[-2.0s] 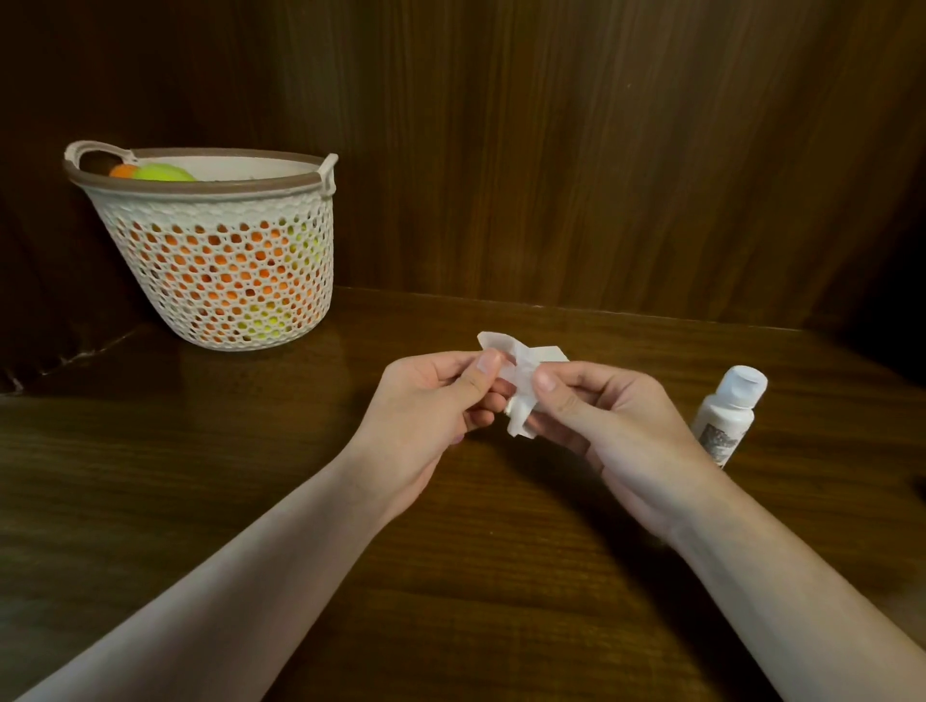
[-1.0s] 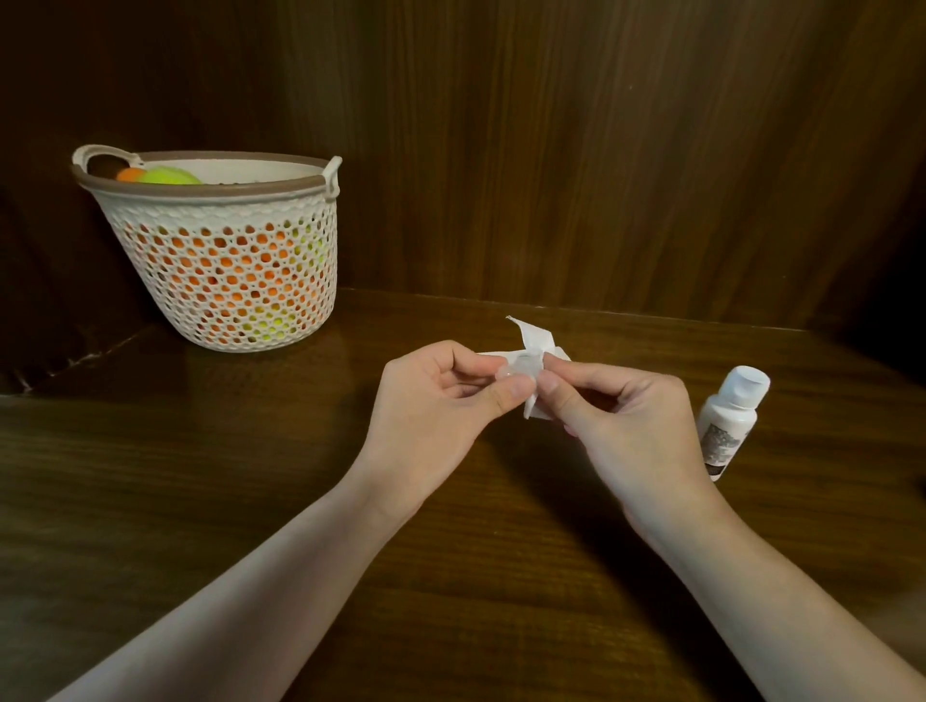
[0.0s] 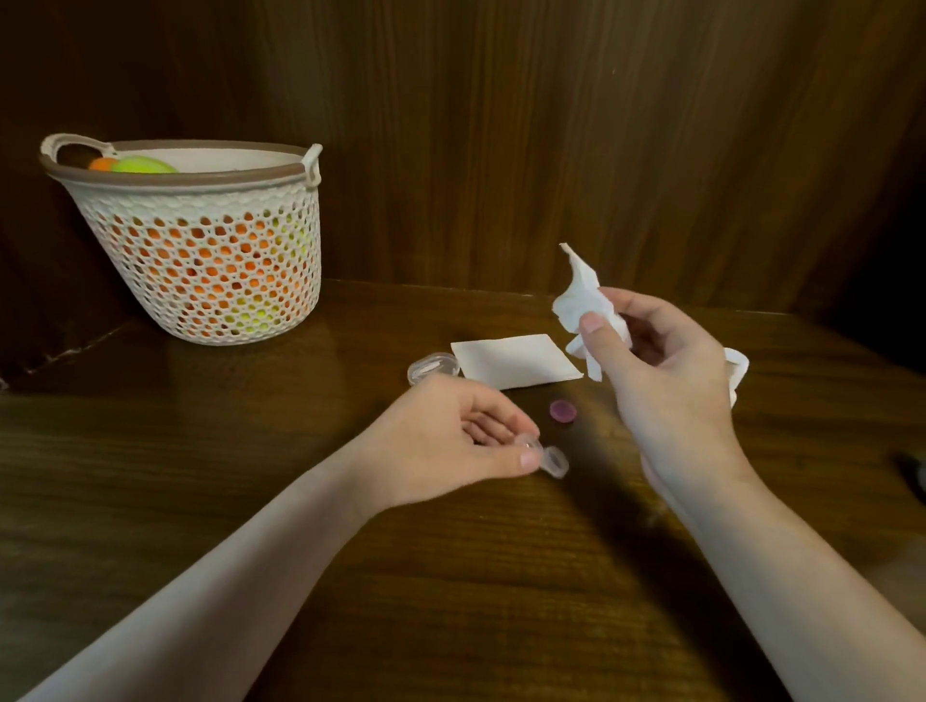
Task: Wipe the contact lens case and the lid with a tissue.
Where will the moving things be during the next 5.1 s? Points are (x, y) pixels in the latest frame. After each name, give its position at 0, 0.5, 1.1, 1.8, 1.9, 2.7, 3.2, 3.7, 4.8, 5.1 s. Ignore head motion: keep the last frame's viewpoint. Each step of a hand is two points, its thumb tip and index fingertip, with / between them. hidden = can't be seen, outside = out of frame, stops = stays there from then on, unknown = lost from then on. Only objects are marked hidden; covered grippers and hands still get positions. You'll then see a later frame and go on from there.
white tissue: (584, 304) (567, 335) (608, 303) (512, 369) (512, 368) (511, 347) (512, 338) (522, 349) (483, 327) (482, 324)
clear double-well contact lens case: (543, 456) (540, 483) stops
pink lens case lid: (563, 411) (563, 411) (536, 396) hidden hidden hidden hidden hidden hidden hidden
left hand: (531, 452)/(536, 432) (531, 423)/(538, 411) (551, 403)/(549, 401) (501, 388)/(499, 357) (502, 380)/(493, 346) (502, 362)/(522, 358) (500, 352)/(523, 351) (505, 348)/(523, 358) (477, 339)/(485, 311) (479, 339)/(494, 320)
right hand: (592, 310)/(608, 293) (613, 321)/(600, 328) (608, 354)/(613, 287) (546, 387)/(506, 368) (535, 384)/(506, 365) (524, 373)/(512, 351) (517, 372)/(509, 344) (526, 363)/(517, 349) (507, 386)/(482, 319) (517, 366)/(488, 313)

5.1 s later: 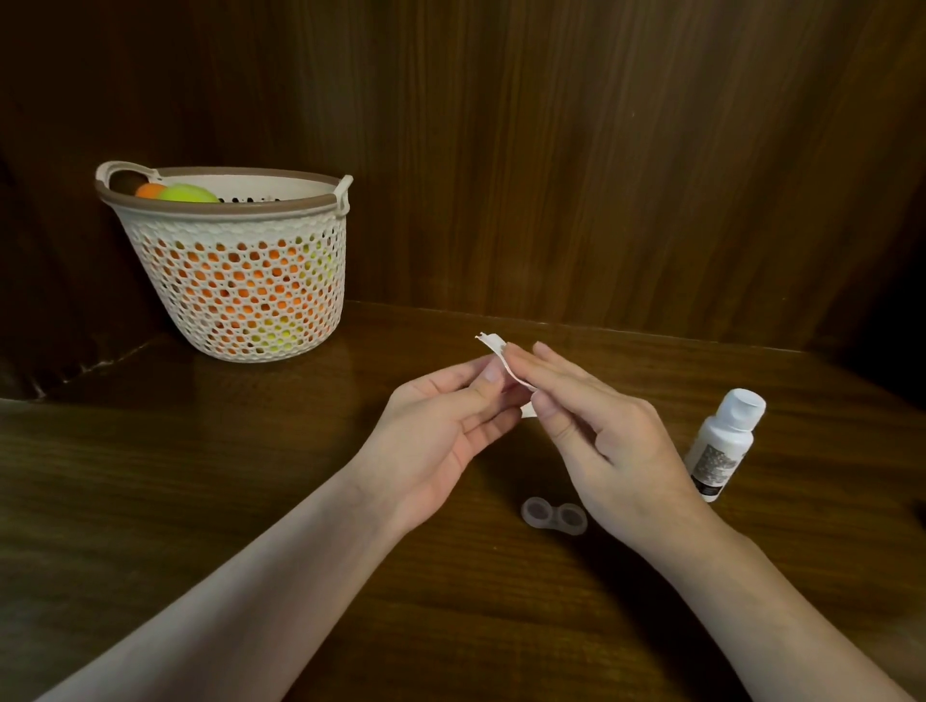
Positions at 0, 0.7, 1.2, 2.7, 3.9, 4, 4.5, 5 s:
white tissue: (502, 356) (501, 355) (495, 360) (572, 376) (525, 395) (526, 405) (544, 389) (539, 402)
pink lens case lid: hidden hidden (485, 376) (544, 467) stops
pink lens case lid: hidden hidden hidden (456, 446) (512, 394) (510, 392) (516, 383) (510, 374)
left hand: (499, 370)/(513, 351) (495, 362)/(515, 349) (498, 378)/(514, 361) (487, 459)/(470, 419) (519, 406)/(523, 366) (517, 406)/(510, 364) (522, 403)/(521, 357) (506, 391)/(511, 363)
right hand: (535, 398)/(508, 346) (535, 404)/(511, 347) (538, 403)/(506, 349) (609, 364)/(603, 343) (551, 422)/(524, 378) (541, 418)/(525, 375) (542, 379)/(551, 345) (525, 404)/(526, 362)

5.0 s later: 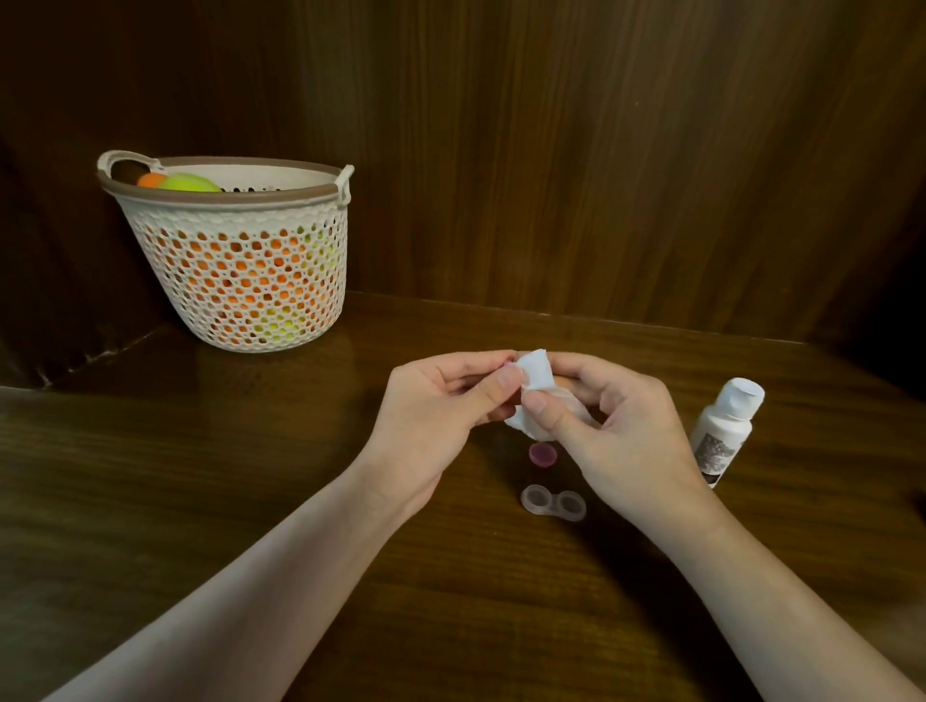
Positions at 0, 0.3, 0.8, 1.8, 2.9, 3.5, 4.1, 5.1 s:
white tissue: (540, 391) (535, 416) (541, 426) (549, 431) (551, 435) (556, 436) (556, 436) (551, 419)
pink lens case lid: (511, 363) (522, 377) (530, 381) (536, 390) (527, 382) (526, 381) (527, 382) (519, 363)
left hand: (507, 380)/(512, 352) (516, 391)/(519, 356) (531, 401)/(533, 364) (532, 407)/(537, 380) (524, 396)/(533, 367) (527, 390)/(536, 364) (525, 394)/(535, 366) (514, 372)/(520, 341)
right hand: (526, 392)/(527, 351) (546, 384)/(542, 350) (539, 385)/(539, 370) (543, 384)/(549, 388) (543, 383)/(532, 379) (539, 379)/(534, 376) (535, 383)/(530, 385) (546, 366)/(539, 364)

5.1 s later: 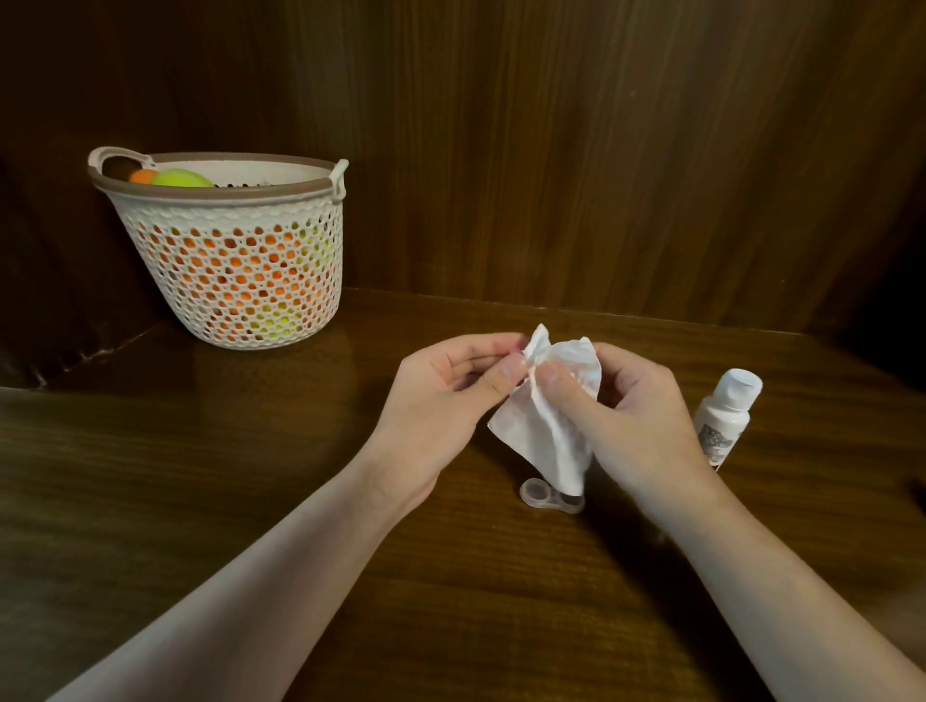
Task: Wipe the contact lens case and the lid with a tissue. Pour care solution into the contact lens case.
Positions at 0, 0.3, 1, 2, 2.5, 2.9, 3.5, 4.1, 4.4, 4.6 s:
white tissue: (548, 411) (557, 401) (562, 407) (602, 390) (618, 383) (603, 398) (622, 407) stops
pink lens case lid: hidden hidden hidden (543, 449) (543, 449) (543, 449) (540, 447) (563, 454) (574, 458) (574, 458)
pink lens case lid: (517, 356) (504, 349) (521, 357) (513, 352) (515, 403) (512, 419) (515, 435) (517, 452) (519, 461) (519, 461)
left hand: (511, 366)/(517, 334) (509, 354)/(515, 329) (524, 364)/(532, 339) (513, 361)/(513, 330) (523, 409)/(527, 382) (523, 427)/(527, 411) (508, 428)/(510, 426) (520, 461)/(534, 458) (517, 419)/(529, 420) (557, 425)/(557, 433)
right hand: (544, 358)/(536, 357) (569, 350)/(547, 356) (587, 360)/(585, 357) unknown

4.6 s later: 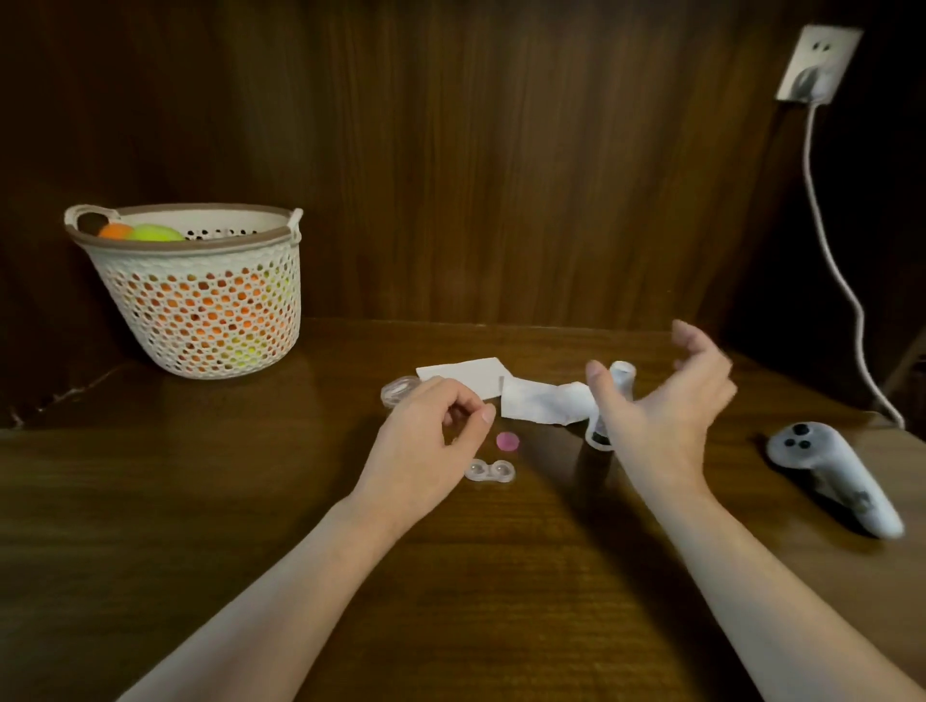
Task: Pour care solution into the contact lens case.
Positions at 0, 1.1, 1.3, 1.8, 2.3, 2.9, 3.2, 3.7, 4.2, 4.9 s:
white care solution bottle: (611, 407) (572, 520) (571, 515) (561, 492) (585, 449) (576, 408) (564, 406) (546, 416) stops
left hand: (488, 413)/(487, 418) (570, 440)/(518, 496) (568, 434)/(522, 484) (527, 391)/(500, 494) (531, 413)/(541, 465) (487, 414)/(496, 418) (493, 469)/(487, 448) (487, 478)/(478, 459) stops
right hand: (595, 362)/(671, 330) (497, 514)/(525, 530) (504, 517)/(531, 533) (493, 500)/(518, 502) (608, 401)/(573, 402) (594, 358)/(584, 368) (577, 356)/(569, 366) (557, 364)/(551, 384) (549, 367)/(546, 387) (547, 370)/(549, 390)

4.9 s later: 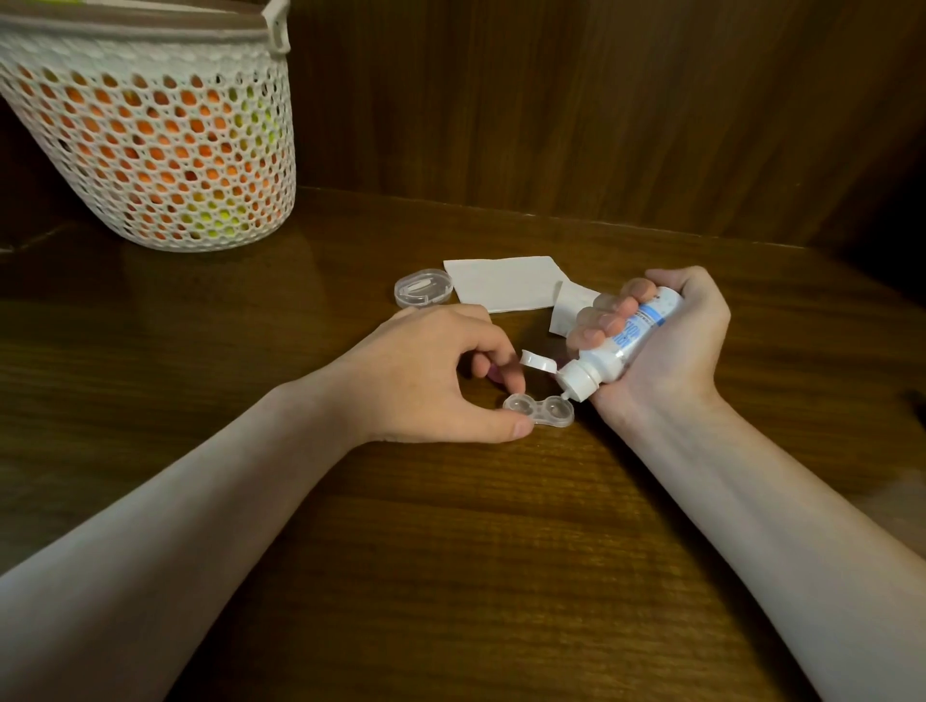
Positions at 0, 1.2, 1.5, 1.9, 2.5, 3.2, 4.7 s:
white care solution bottle: (622, 343) (618, 344) (619, 343) (632, 333) (593, 310) (584, 318) (585, 315)
left hand: (537, 420)/(521, 392) (534, 424)/(521, 396) (532, 424)/(519, 395) (521, 428)/(523, 394) (513, 423)/(518, 392) (513, 423)/(495, 396) (510, 421)/(495, 397)
right hand: (638, 271)/(640, 300) (635, 274)/(641, 303) (634, 274)/(639, 303) (655, 262)/(654, 291) (609, 232)/(608, 261) (598, 243)/(599, 271) (600, 240)/(603, 270)

